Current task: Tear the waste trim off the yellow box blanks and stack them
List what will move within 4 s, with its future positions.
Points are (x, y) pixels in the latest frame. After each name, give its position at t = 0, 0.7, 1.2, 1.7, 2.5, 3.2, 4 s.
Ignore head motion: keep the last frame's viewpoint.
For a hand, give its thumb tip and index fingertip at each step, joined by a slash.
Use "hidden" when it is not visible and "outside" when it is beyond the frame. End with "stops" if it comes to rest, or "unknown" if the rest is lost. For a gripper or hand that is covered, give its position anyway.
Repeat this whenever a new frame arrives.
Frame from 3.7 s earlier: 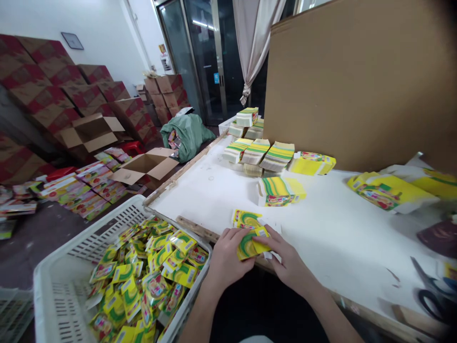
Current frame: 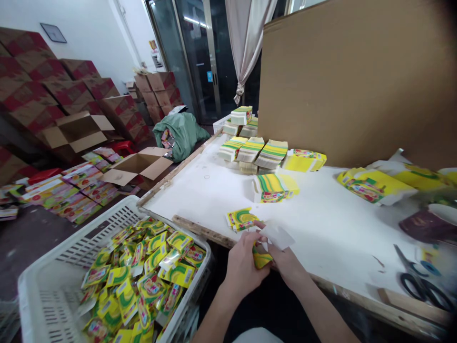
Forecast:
yellow box blank: (262, 252) (247, 236) (241, 237) (185, 236) hidden hidden hidden
yellow box blank: (243, 219) (243, 219) (243, 219) (243, 219) (264, 222) (238, 234) (258, 228)
left hand: (268, 263)/(263, 239) (231, 229)/(228, 218) (218, 225)/(223, 223) (172, 230)/(173, 227) (224, 235)/(222, 231) (239, 236)/(237, 225) (236, 237)/(226, 222)
right hand: (262, 237)/(257, 221) (266, 243)/(272, 219) (260, 251)/(249, 239) (243, 233)/(237, 212) (283, 230)/(271, 214) (256, 248)/(256, 226) (275, 235)/(265, 230)

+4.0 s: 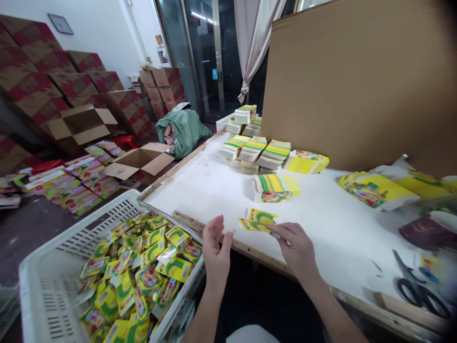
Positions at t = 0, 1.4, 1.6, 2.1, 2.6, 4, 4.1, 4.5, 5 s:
yellow box blank: (258, 226) (243, 241) (241, 240) (227, 242) hidden hidden hidden hidden hidden
yellow box blank: (264, 216) (264, 216) (264, 216) (264, 216) (261, 222) (235, 243) (235, 242) (245, 236) (253, 236)
left hand: (234, 234)/(225, 219) (235, 233)/(232, 225) (222, 228)/(226, 226) (207, 229)/(208, 227) (208, 226)/(201, 219) (226, 232)/(235, 226) (225, 231)/(233, 227) (233, 232)/(238, 223) (256, 250)/(244, 221)
right hand: (274, 234)/(264, 229) (259, 246)/(266, 221) (255, 256)/(252, 230) (245, 254)/(245, 226) (274, 232)/(269, 220) (249, 267)/(252, 249) (248, 270)/(247, 247) (252, 250)/(248, 235) (270, 242)/(259, 235)

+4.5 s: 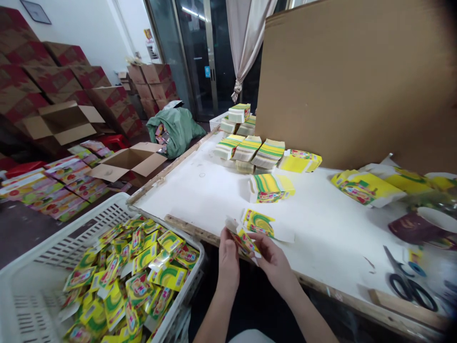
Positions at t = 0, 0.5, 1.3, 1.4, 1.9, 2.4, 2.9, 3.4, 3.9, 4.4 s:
yellow box blank: (243, 241) (250, 241) (256, 254) (250, 253) (241, 246) (231, 247) (234, 252) (158, 242) (137, 248) (137, 248)
yellow box blank: (259, 222) (259, 222) (259, 222) (259, 222) (259, 222) (259, 222) (259, 222) (259, 222) (259, 225) (238, 243)
left hand: (229, 237)/(234, 227) (254, 255)/(241, 225) (259, 262)/(255, 234) (254, 257)/(241, 224) (234, 238)/(222, 229) (205, 235)/(215, 232) (210, 238)/(218, 235) (174, 232)/(158, 229) (224, 237)/(217, 228) (230, 232)/(237, 224)
right hand: (249, 255)/(245, 238) (268, 245)/(256, 239) (256, 259)/(251, 231) (260, 256)/(252, 231) (261, 252)/(262, 227) (249, 264)/(240, 243) (251, 267)/(240, 253) (265, 236)/(264, 219) (272, 234)/(267, 222) (255, 258)/(255, 240)

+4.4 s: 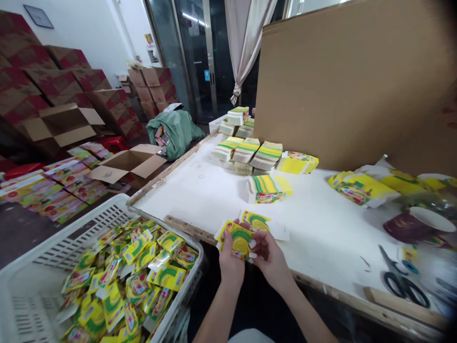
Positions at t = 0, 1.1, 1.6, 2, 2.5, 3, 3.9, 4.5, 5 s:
yellow box blank: (236, 239) (248, 245) (253, 247) (265, 261) (254, 245) (231, 246) (234, 239) (245, 242) (240, 239)
left hand: (229, 231)/(235, 223) (232, 234)/(233, 230) (258, 264)/(247, 227) (268, 274)/(260, 239) (254, 257)/(234, 224) (229, 237)/(230, 228) (221, 236)/(216, 227) (240, 239)/(241, 236) (235, 241)/(234, 239)
right hand: (253, 257)/(254, 239) (257, 248)/(255, 246) (265, 255)/(255, 249) (260, 242)/(253, 230) (263, 249)/(258, 229) (249, 264)/(243, 245) (251, 256)/(245, 238) (265, 253)/(251, 245) (248, 256)/(240, 229)

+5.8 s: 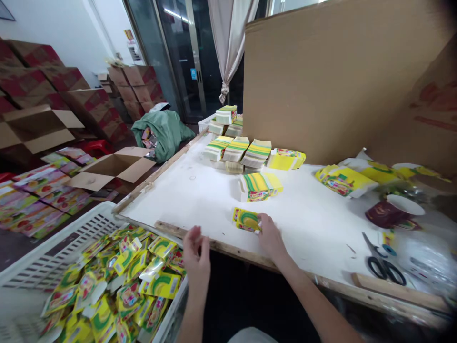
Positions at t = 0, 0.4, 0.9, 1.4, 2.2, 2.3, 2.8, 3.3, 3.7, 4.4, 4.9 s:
yellow box blank: (248, 220) (223, 244) (242, 247) (248, 250) (247, 243) (244, 240) (237, 242) (164, 249) (157, 299) stops
yellow box blank: hidden (249, 219) (249, 219) (249, 219) (249, 219) (249, 219) (249, 219) (248, 223) (230, 237) (242, 233) (252, 252)
left hand: (209, 237)/(196, 228) (220, 231)/(227, 229) (234, 243)/(233, 237) (252, 261)/(244, 234) (247, 255)/(232, 228) (245, 251)/(231, 230) (226, 237)/(224, 233) (177, 239)/(162, 233) (229, 233)/(230, 225) (225, 238)/(220, 230) (257, 266)/(250, 236)
right hand: (262, 229)/(258, 217) (238, 268)/(238, 244) (257, 245)/(255, 247) (261, 245)/(267, 217) (260, 246)/(251, 226) (259, 246)/(251, 226) (249, 253)/(245, 236) (261, 232)/(256, 222) (249, 253)/(247, 234) (260, 241)/(255, 240) (261, 242)/(265, 219)

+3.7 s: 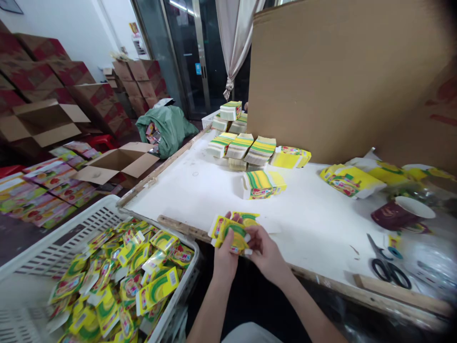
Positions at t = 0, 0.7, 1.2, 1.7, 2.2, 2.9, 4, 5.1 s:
yellow box blank: (231, 233) (243, 230) (252, 249) (249, 256) (248, 246) (144, 240) (129, 240) (129, 240)
yellow box blank: (247, 218) (247, 218) (247, 218) (247, 218) (247, 218) (247, 223) (236, 242) (243, 241)
left hand: (230, 230)/(231, 222) (226, 235)/(221, 226) (257, 263)/(251, 234) (253, 263)/(246, 230) (250, 260)/(244, 235) (168, 237)/(130, 239) unknown
right hand: (249, 250)/(249, 231) (261, 239)/(256, 237) (262, 240)/(267, 217) (252, 258)/(244, 231) (259, 253)/(248, 242) (261, 230)/(258, 224) (241, 257)/(244, 246) (250, 249)/(245, 249)

